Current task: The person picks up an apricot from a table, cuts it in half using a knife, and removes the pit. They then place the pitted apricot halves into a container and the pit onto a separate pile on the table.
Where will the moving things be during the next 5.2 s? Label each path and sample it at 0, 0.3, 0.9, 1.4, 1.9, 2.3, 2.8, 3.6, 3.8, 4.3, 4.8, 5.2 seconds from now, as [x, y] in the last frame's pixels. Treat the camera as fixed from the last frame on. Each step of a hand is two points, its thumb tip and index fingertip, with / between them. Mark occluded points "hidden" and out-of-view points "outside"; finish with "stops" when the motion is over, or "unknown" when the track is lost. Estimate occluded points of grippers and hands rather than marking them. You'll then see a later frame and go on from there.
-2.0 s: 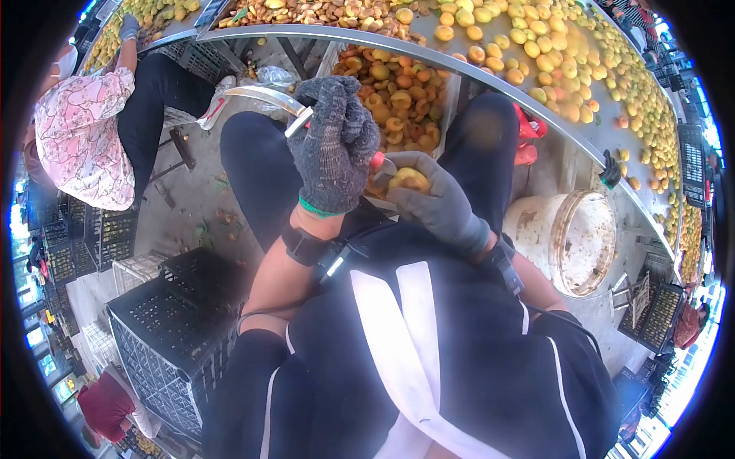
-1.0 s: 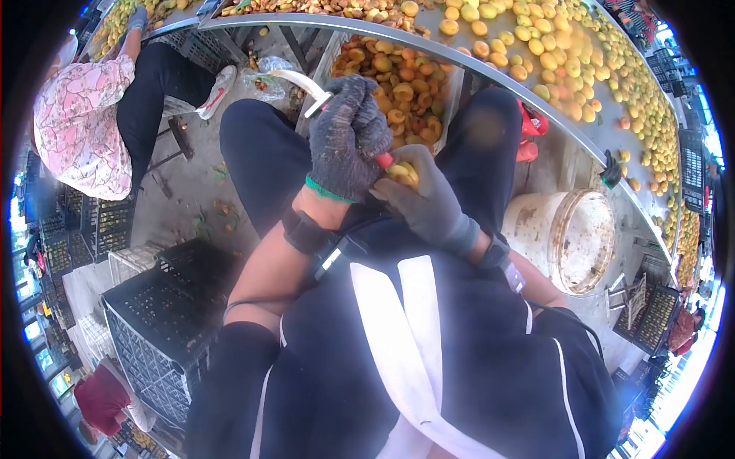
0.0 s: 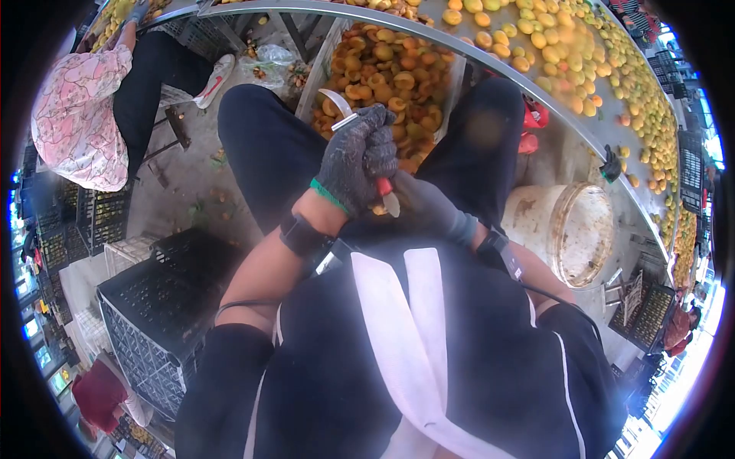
curved knife with red handle: [347, 124] [318, 98] [293, 88] [309, 93] [338, 98] [354, 89] [418, 105] [405, 78] [425, 106] [412, 90] [420, 111] [418, 114]
orange apricot half: [380, 208] [378, 191] [427, 3] hidden hidden hidden hidden hidden hidden hidden hidden hidden
yellow-orange apricot: hidden hidden hidden hidden hidden [568, 70] [535, 76] [449, 100] [445, 125] [436, 112] [442, 117] [443, 120]
left hand: [380, 110]/[387, 114] [354, 77]/[367, 77] [309, 69]/[323, 68] [328, 78]/[337, 84] [361, 89]/[366, 94] [381, 88]/[380, 93] [429, 128]/[428, 101] [411, 102]/[413, 96] [417, 123]/[408, 102] [417, 116]/[411, 101] [425, 135]/[410, 115] [426, 145]/[421, 125]
right hand: [374, 216]/[378, 178] [378, 200]/[369, 190] outside [423, 72]/[417, 66] [558, 92]/[562, 94] [587, 71]/[568, 59] [433, 97]/[425, 88] [471, 86]/[441, 74] [445, 106]/[427, 102] [458, 98]/[431, 90] [456, 107]/[438, 96] [456, 112]/[438, 101]

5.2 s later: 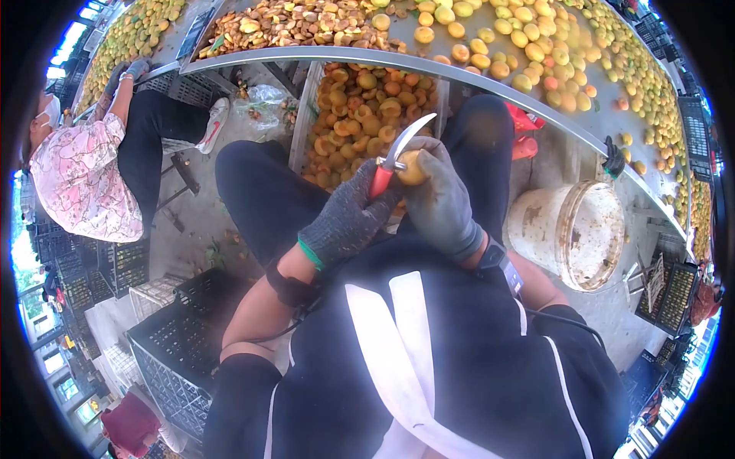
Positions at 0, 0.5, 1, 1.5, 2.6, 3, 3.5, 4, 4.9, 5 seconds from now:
curved knife with red handle: [388, 164] [394, 175] [382, 136] [397, 167] [386, 205] [383, 193] [399, 187] [376, 154] [381, 160] [380, 162]
yellow-orange apricot: [412, 168] [419, 169] [427, 140] [456, 150] [445, 183] [429, 184] [430, 176] [400, 138] [399, 147] [400, 147]
left hand: [398, 196]/[394, 174] [399, 197]/[393, 167] [405, 178]/[405, 162] [408, 208]/[397, 166] [397, 211]/[386, 190] [386, 200]/[385, 177] [405, 208]/[395, 185] [384, 179]/[368, 163] [368, 185]/[357, 160] [371, 185]/[358, 160]
right hand: [425, 157]/[405, 149] [417, 180]/[411, 147] [418, 158]/[419, 123] [453, 172]/[444, 119] [421, 211]/[438, 170] [399, 209]/[410, 168] [410, 193]/[398, 150] [394, 143]/[382, 109] [400, 149]/[382, 124] [402, 149]/[387, 121]

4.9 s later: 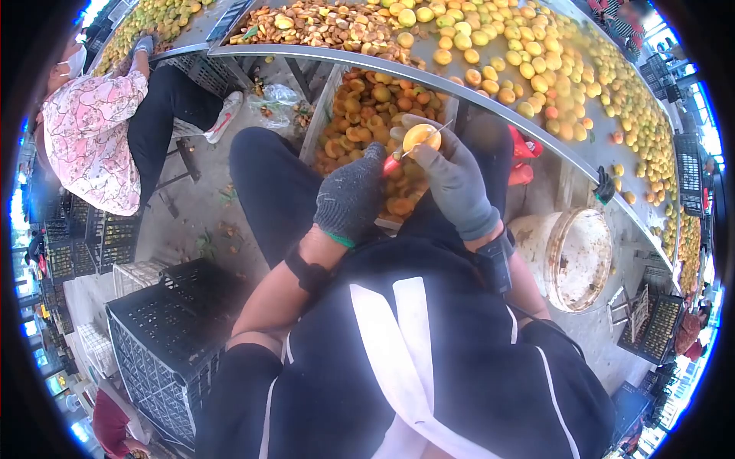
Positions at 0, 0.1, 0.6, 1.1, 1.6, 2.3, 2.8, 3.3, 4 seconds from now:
curved knife with red handle: [397, 157] [397, 158] [396, 163] [402, 176] [387, 165] [390, 164] [388, 162] [395, 171] [317, 117]
yellow-orange apricot: [421, 141] [422, 141] [422, 146] [431, 152] [416, 143] [423, 140] [418, 144] [425, 151] [406, 170]
left hand: [383, 179]/[376, 155] [386, 179]/[377, 154] [378, 182]/[375, 157] [395, 188]/[390, 169] [383, 180]/[378, 164] [382, 181]/[375, 161] [382, 179]/[378, 158] [394, 186]/[387, 173] [353, 148]/[352, 140]
right hand: [424, 141]/[407, 120] [425, 142]/[412, 119] [426, 147]/[410, 125] [427, 166]/[415, 122] [412, 157]/[408, 116] [418, 148]/[409, 119] [401, 149]/[400, 134] [419, 165]/[411, 130] [415, 156]/[389, 150]

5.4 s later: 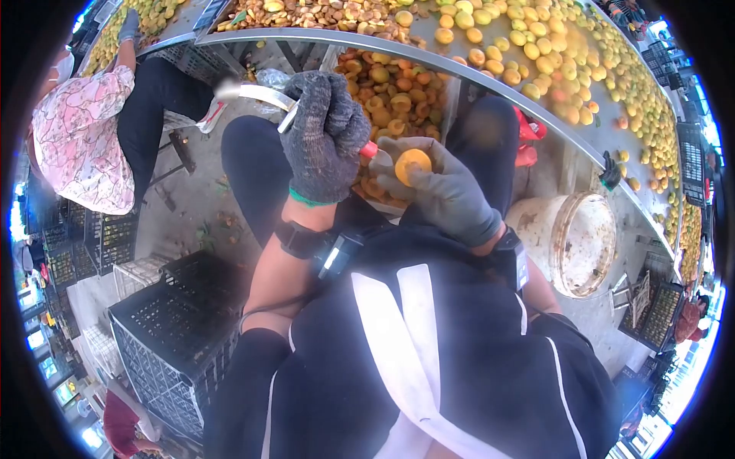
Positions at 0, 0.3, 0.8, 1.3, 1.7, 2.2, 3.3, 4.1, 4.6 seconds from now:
curved knife with red handle: [291, 116] [296, 123] [289, 128] [303, 122] [318, 119] [332, 115] [300, 117] [338, 116] [317, 78]
yellow-orange apricot: [413, 168] [406, 177] [404, 180] [404, 186] [402, 189] [401, 192] hidden hidden hidden
yellow apricot: hidden hidden hidden hidden hidden hidden hidden [584, 92] [437, 145]
left hand: [318, 81]/[330, 85] [327, 93]/[337, 98] [322, 100]/[329, 104] [335, 94]/[345, 100] [342, 93]/[358, 104] [347, 94]/[360, 106] [313, 98]/[321, 109] [361, 107]/[360, 120] [343, 59]/[356, 64]
right hand: [416, 164]/[401, 132] [404, 176]/[389, 154] [400, 182]/[385, 159] [395, 187]/[387, 159] [392, 199]/[387, 170] [389, 217]/[380, 177] [408, 86]/[405, 81] [599, 99]/[590, 86] [451, 126]/[421, 129]

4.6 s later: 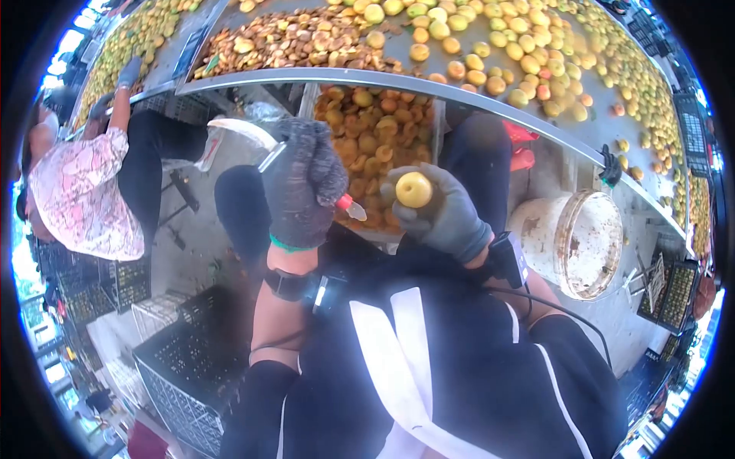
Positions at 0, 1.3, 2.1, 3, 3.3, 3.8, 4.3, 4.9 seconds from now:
curved knife with red handle: [274, 156] [379, 186] [392, 203] [365, 167] [358, 184] [371, 215] [375, 227] [378, 232]
yellow apricot: [413, 189] [411, 214] [413, 203] [418, 175] [445, 184] [456, 191] [436, 208] [426, 210]
left hand: [297, 130]/[310, 132] [383, 206]/[372, 194] [392, 221]/[379, 195] [387, 206]/[375, 184] [372, 228]/[373, 209] [380, 240]/[377, 211] [389, 250]/[374, 226] [378, 241]/[370, 225]
right hand: [427, 166]/[395, 176] [412, 185]/[386, 188] [432, 179]/[408, 171] [440, 171]/[418, 143] [466, 197]/[440, 150] [465, 211]/[439, 145] [422, 243]/[415, 180] [401, 242]/[410, 186]

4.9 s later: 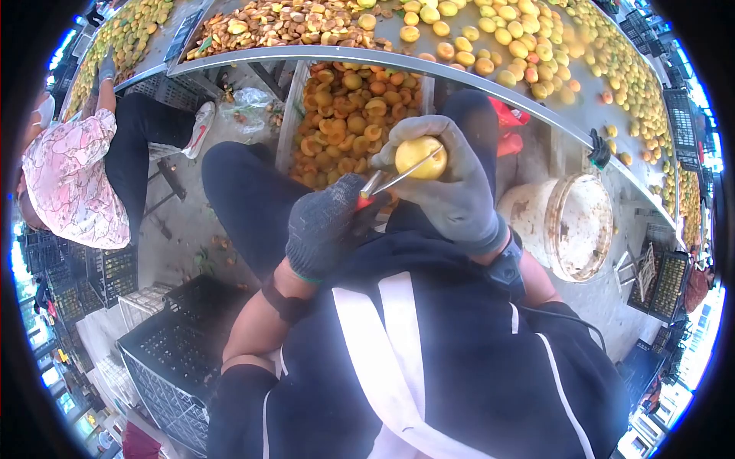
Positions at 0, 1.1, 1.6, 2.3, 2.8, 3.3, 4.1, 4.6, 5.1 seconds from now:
curved knife with red handle: [369, 194] [364, 145] [376, 142] [368, 141] [367, 149] [367, 157] [359, 164] [337, 151] [301, 143]
yellow apricot: [420, 157] [398, 126] [400, 118] [390, 125] [387, 133] [390, 141] [378, 145] [412, 116] [400, 129]
left hand: [369, 204]/[361, 187] [374, 169]/[359, 153] [389, 168]/[373, 149] [359, 167]/[348, 140] [352, 174]/[345, 145] [352, 175]/[349, 151] [348, 186]/[344, 162] [346, 176]/[340, 163] [328, 164]/[323, 159]
right hand: [395, 190]/[403, 133] [399, 125]/[375, 102] [407, 129]/[384, 104] [400, 122]/[380, 106] [386, 142]/[374, 120] [385, 140]/[373, 123] [385, 138]/[359, 127] [433, 102]/[408, 100] [424, 116]/[379, 112]

